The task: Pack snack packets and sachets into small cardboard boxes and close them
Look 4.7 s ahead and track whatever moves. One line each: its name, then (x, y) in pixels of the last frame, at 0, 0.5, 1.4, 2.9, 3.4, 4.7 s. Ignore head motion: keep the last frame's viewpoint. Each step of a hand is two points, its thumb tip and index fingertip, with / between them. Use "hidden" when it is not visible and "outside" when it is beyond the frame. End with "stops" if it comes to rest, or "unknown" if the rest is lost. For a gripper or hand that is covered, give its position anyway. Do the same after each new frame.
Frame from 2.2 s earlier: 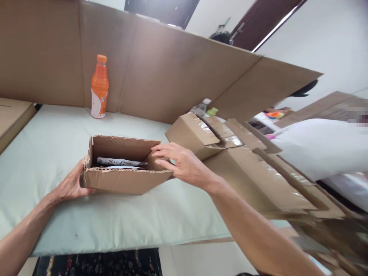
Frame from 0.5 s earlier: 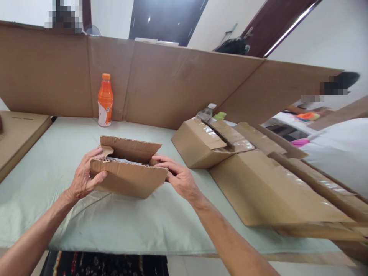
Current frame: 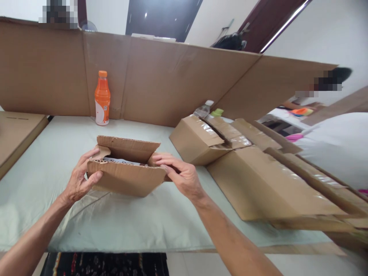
small cardboard box: (128, 169) (127, 169) (129, 169) (120, 168) (201, 192) (234, 182)
left hand: (101, 172)/(104, 159) (102, 177)/(103, 165) (98, 175)/(101, 176) (95, 164)/(99, 153) (184, 165)/(181, 156) (178, 254)/(182, 230)
right hand: (161, 165)/(154, 167) (164, 171)/(154, 172) (164, 158)/(159, 155) (144, 188)/(138, 165) (228, 219)/(232, 196) (179, 220)/(176, 210)

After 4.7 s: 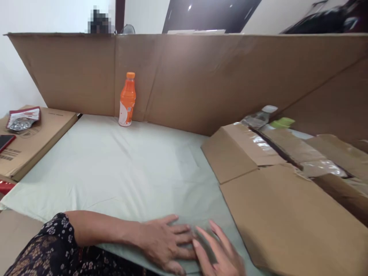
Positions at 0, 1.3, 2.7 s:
small cardboard box: (290, 222) (290, 222) (209, 195)
left hand: outside/(199, 255) (162, 243)/(177, 220) (153, 193)/(153, 161)
right hand: (196, 242)/(195, 230) (178, 206)/(171, 198) (226, 219)/(218, 211)

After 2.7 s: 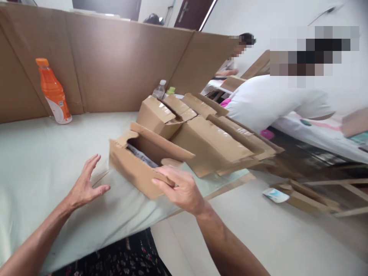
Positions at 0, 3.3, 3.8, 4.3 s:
small cardboard box: (147, 163) (54, 169) hidden hidden
left hand: (108, 185)/(100, 156) (24, 206)/outside unknown
right hand: (154, 176)/(149, 174) (111, 146)/(112, 148) (111, 145)/(111, 146) (117, 137)/(113, 137)

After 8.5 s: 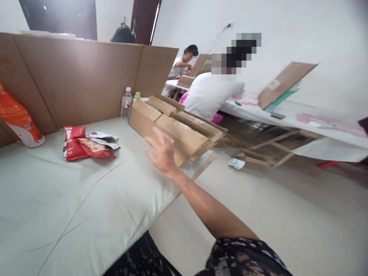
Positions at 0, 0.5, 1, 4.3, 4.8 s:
small cardboard box: (181, 140) (174, 144) (125, 195) (62, 248) (64, 236)
white sachets: hidden hidden (126, 178) (45, 158) (45, 158)
beige and orange nut packet: hidden hidden hidden (68, 253) (72, 209)
right hand: (146, 147)/(144, 140) (181, 140)/(179, 137) (148, 197)/(142, 204) (73, 256)/(79, 252) (59, 217)/(56, 225)

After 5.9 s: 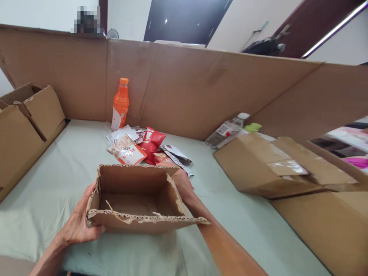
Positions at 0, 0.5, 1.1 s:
small cardboard box: (138, 199) (97, 148) (71, 115)
right hand: (157, 171)/(155, 171) (145, 198)/(139, 199) (146, 196)/(139, 196)

